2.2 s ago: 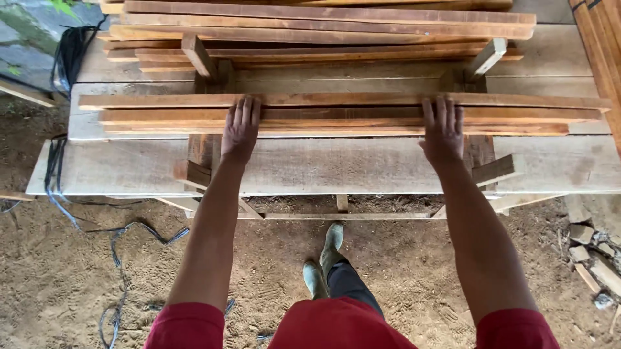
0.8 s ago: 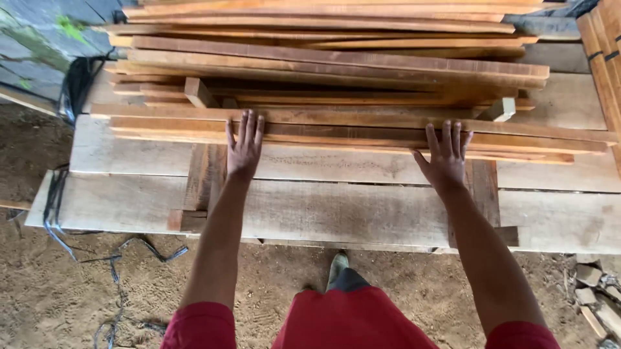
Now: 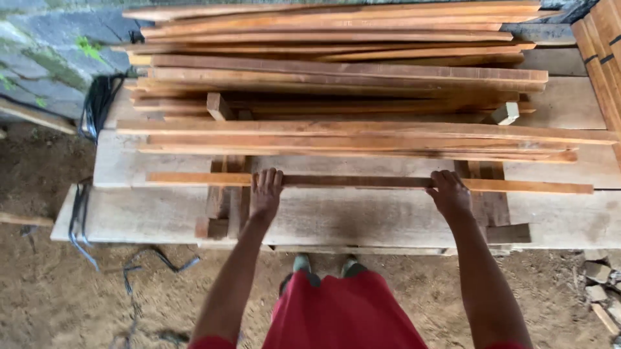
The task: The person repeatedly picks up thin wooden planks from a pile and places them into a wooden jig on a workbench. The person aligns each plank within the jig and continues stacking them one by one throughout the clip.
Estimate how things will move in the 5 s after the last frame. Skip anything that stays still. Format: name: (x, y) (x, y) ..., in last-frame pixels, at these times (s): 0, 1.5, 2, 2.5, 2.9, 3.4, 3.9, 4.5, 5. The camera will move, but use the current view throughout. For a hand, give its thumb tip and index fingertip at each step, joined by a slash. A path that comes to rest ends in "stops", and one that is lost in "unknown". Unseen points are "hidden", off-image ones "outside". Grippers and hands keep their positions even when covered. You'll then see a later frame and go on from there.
reddish-orange wooden plank: (370, 181) (370, 204) (374, 215) stops
long pale orange wooden plank: (367, 128) (367, 128) (367, 128) (367, 128) (367, 128) (367, 128) (374, 135) (370, 163) (365, 177)
left hand: (283, 187)/(280, 172) (279, 207)/(277, 194) (281, 214)/(275, 203) (305, 214)/(301, 202) (281, 199)/(271, 205) (278, 191)/(264, 194) (293, 140)/(280, 120) (284, 170)/(274, 157) (293, 184)/(282, 168)
right hand: (428, 189)/(433, 176) (421, 206)/(425, 193) (415, 219)/(428, 211) (393, 207)/(395, 204) (435, 199)/(438, 200) (442, 180)/(450, 180) (422, 145)/(434, 126) (434, 165)/(440, 148) (417, 186)/(429, 167)

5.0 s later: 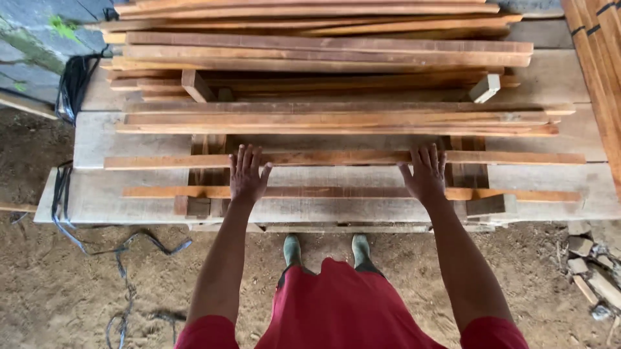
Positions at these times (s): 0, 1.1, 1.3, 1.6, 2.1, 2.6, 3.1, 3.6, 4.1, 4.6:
long pale orange wooden plank: (344, 158) (346, 182) (342, 189) (346, 193) (348, 191) (356, 189) stops
short brown wooden plank: hidden hidden hidden hidden hidden hidden hidden (336, 119) (334, 130) (336, 157)
left hand: (272, 165)/(260, 149) (258, 190)/(248, 173) (261, 195)/(255, 178) (259, 197)/(255, 184) (314, 194)/(314, 187) (250, 196)/(249, 181) (263, 194)/(255, 179) (259, 138)/(254, 118) (254, 138)/(252, 118) (261, 161)/(256, 152)
right hand: (399, 167)/(412, 148) (408, 188)/(418, 171) (404, 195)/(412, 180) (405, 203)/(410, 186) (357, 201)/(358, 190) (416, 198)/(417, 182) (404, 192)/(414, 182) (415, 141)/(422, 119) (419, 137)/(423, 121) (405, 167)/(413, 153)

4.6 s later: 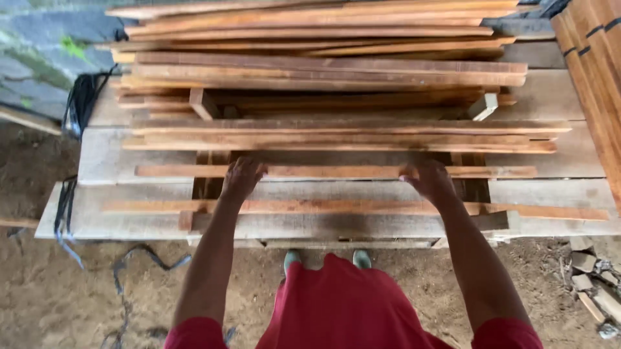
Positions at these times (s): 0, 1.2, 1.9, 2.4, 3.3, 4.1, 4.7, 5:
short brown wooden plank: (336, 172) (337, 197) (333, 189) stops
tan wooden plank: (350, 125) (350, 125) (350, 125) (350, 125) (352, 147) (347, 183) (348, 193) (346, 194)
left hand: (262, 175)/(257, 166) (302, 197)/(288, 181) (245, 188)/(242, 183) (251, 145)/(248, 138) (259, 154)/(258, 140) (266, 173)/(258, 175) (260, 204)/(253, 193) (255, 193)/(247, 186)
right hand: (404, 181)/(411, 167) (373, 197)/(382, 194) (420, 191)/(428, 186) (412, 145)/(420, 133) (405, 153)/(414, 144) (399, 177)/(409, 181) (404, 199)/(410, 194) (402, 192)/(413, 181)

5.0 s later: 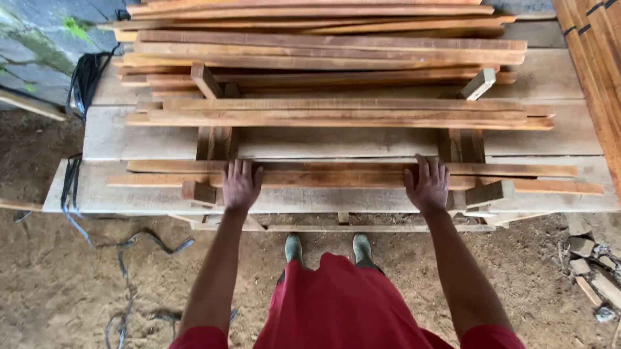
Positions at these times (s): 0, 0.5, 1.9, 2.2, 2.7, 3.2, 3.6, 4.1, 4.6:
tan wooden plank: (351, 167) (351, 165) (352, 162) (352, 165) (354, 166) (354, 163) (354, 160) (350, 154) (348, 154)
left hand: (261, 169)/(252, 162) (261, 164)/(251, 153) (255, 163)/(243, 156) (248, 166)/(241, 157) (257, 168)/(245, 156) (263, 172)/(251, 157) (253, 149)/(246, 144) (272, 142)/(267, 148) (266, 150)/(257, 147)
right hand: (406, 169)/(417, 158) (411, 169)/(419, 159) (418, 163)/(428, 158) (418, 172)/(428, 162) (416, 174)/(425, 160) (412, 175)/(423, 161) (416, 165)/(423, 159) (411, 149)/(417, 148) (411, 155)/(427, 148)

